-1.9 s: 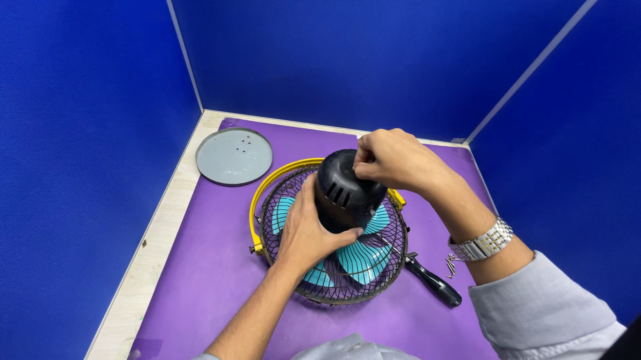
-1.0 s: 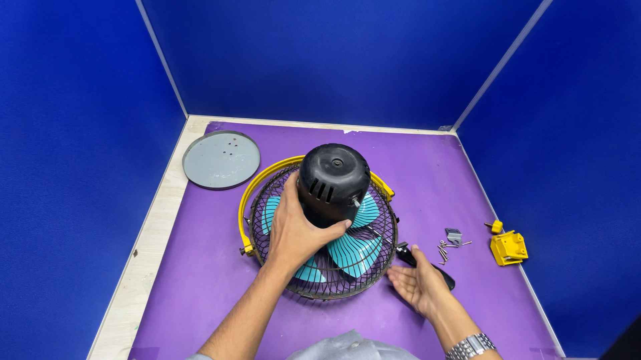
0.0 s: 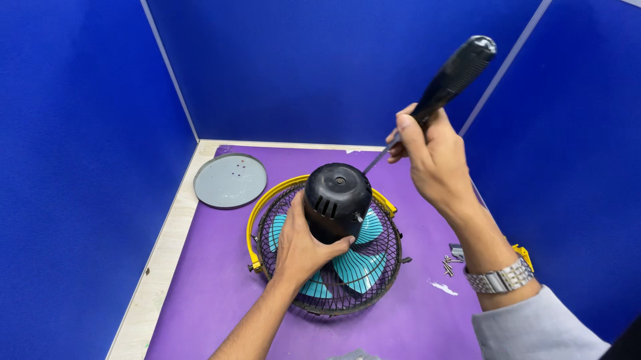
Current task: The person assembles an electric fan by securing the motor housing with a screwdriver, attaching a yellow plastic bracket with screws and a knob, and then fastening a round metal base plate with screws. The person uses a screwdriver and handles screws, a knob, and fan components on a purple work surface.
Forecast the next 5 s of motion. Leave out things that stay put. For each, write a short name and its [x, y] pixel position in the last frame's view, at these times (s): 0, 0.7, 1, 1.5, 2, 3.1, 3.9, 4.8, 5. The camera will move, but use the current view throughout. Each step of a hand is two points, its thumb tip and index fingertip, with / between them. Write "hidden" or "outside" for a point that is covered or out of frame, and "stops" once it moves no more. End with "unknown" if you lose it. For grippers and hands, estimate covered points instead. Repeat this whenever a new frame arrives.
black-handled screwdriver: [429, 105] [372, 102] [365, 99] [349, 104] [349, 98] [360, 100] [357, 102] stops
right hand: [408, 117]/[404, 120] [356, 117]/[360, 120] [349, 119]/[356, 120] [328, 129]/[347, 114] [342, 125]/[341, 107] [348, 126]/[344, 111] [346, 131]/[341, 115] [348, 131]/[341, 110] [340, 133]/[340, 117]

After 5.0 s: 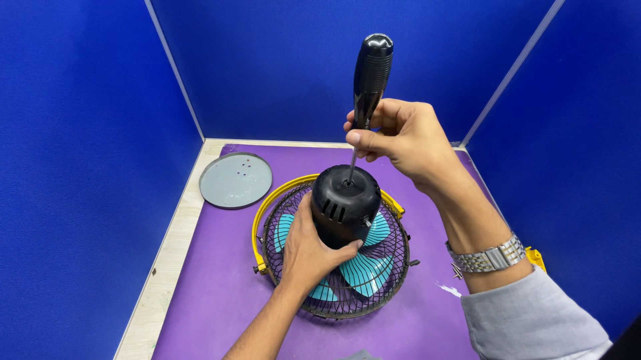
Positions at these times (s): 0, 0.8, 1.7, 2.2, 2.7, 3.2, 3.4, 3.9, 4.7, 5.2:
black-handled screwdriver: [365, 106] [363, 107] [365, 104] [367, 108] [364, 106] [359, 107] [361, 110] [361, 106] [416, 68] [439, 225]
right hand: [350, 136]/[350, 119] [355, 133]/[349, 112] [353, 132]/[350, 116] [350, 129]/[361, 124] [348, 136]/[345, 125] [343, 132]/[341, 121] [337, 134]/[346, 123] [344, 133]/[353, 123] [402, 86]/[396, 68] [427, 227]/[440, 224]

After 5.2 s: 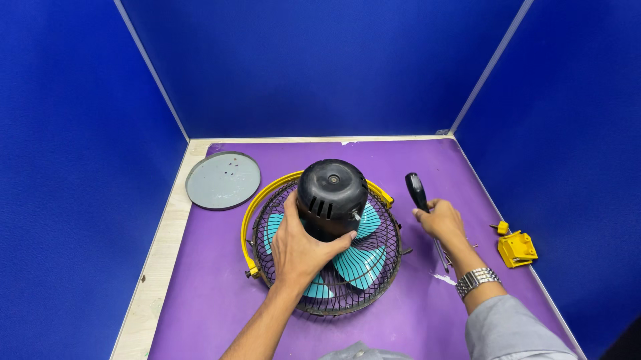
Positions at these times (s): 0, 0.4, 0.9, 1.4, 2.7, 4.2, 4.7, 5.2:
black-handled screwdriver: [425, 208] [411, 218] [417, 241] stops
yellow plastic bracket half: [517, 251] [517, 251] [517, 251] [517, 251] [517, 251] [517, 251] [531, 282] [546, 275]
left hand: [351, 235]/[298, 186] [336, 257]/[295, 193] [249, 240]/[259, 247] [248, 249]/[252, 255] [263, 211]/[250, 204] [262, 230]/[261, 247] [282, 255]/[276, 271] [310, 262]/[320, 280]
right hand: [414, 211]/[427, 207] [406, 223]/[416, 221] [405, 245]/[411, 249] [386, 241]/[390, 244] [372, 248]/[366, 251] [379, 222]/[377, 221] [503, 268]/[528, 257] [514, 259]/[536, 259]

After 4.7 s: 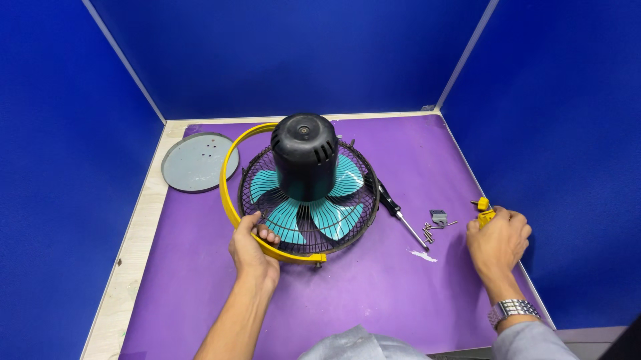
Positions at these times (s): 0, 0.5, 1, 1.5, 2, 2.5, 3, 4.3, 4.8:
yellow plastic bracket half: [489, 221] [494, 207] [346, 240] [305, 255] [304, 252] [303, 252] [301, 253] [273, 265] [283, 261]
left hand: [256, 214]/[251, 230] [283, 219]/[294, 235] [308, 233]/[323, 237] [282, 237]/[298, 238] [284, 234]/[300, 235] [285, 231]/[300, 237] [275, 225]/[301, 233] [265, 240]/[282, 256] [277, 244]/[289, 246]
right hand: [473, 222]/[497, 210] [481, 211]/[502, 210] [364, 241]/[348, 239] [325, 252]/[314, 238] [324, 251]/[314, 238] [322, 248]/[315, 234] [298, 280]/[312, 234] [300, 262]/[287, 274] [307, 255]/[297, 264]

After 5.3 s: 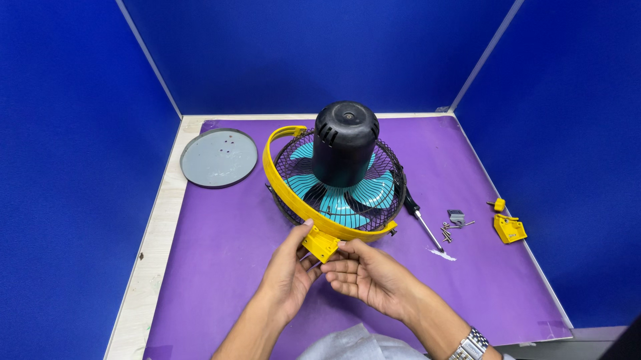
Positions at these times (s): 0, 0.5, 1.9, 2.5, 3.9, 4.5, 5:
yellow plastic bracket half: [320, 243] [317, 261] [319, 245] stops
yellow plastic bracket half with knob socket: [510, 229] [510, 229] [510, 229] [511, 229] [329, 233] [332, 233] [336, 228]
left hand: [308, 223]/[326, 227] [303, 231]/[317, 240] [302, 214]/[312, 221] [311, 212]/[316, 223] stops
right hand: [344, 246]/[331, 255] [340, 254]/[339, 246] [349, 238]/[345, 230] [493, 236]/[521, 224] [350, 236]/[343, 243] [353, 233]/[347, 240] [356, 232]/[350, 238]

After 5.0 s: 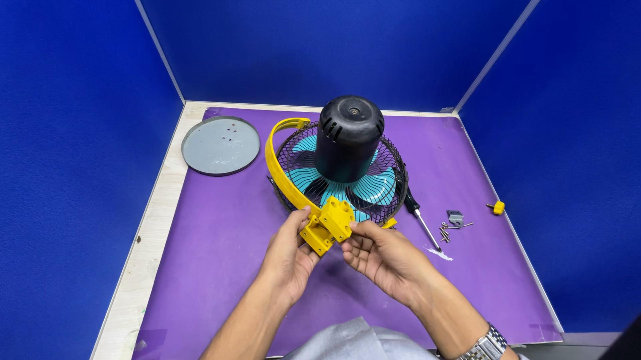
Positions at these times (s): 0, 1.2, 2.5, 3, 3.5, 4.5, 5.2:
right hand: [354, 224]/[348, 231] [352, 228]/[344, 231] [349, 224]/[339, 229] [348, 227]/[351, 202] [324, 243]/[340, 210] [327, 243]/[334, 208] [332, 242]/[334, 208]

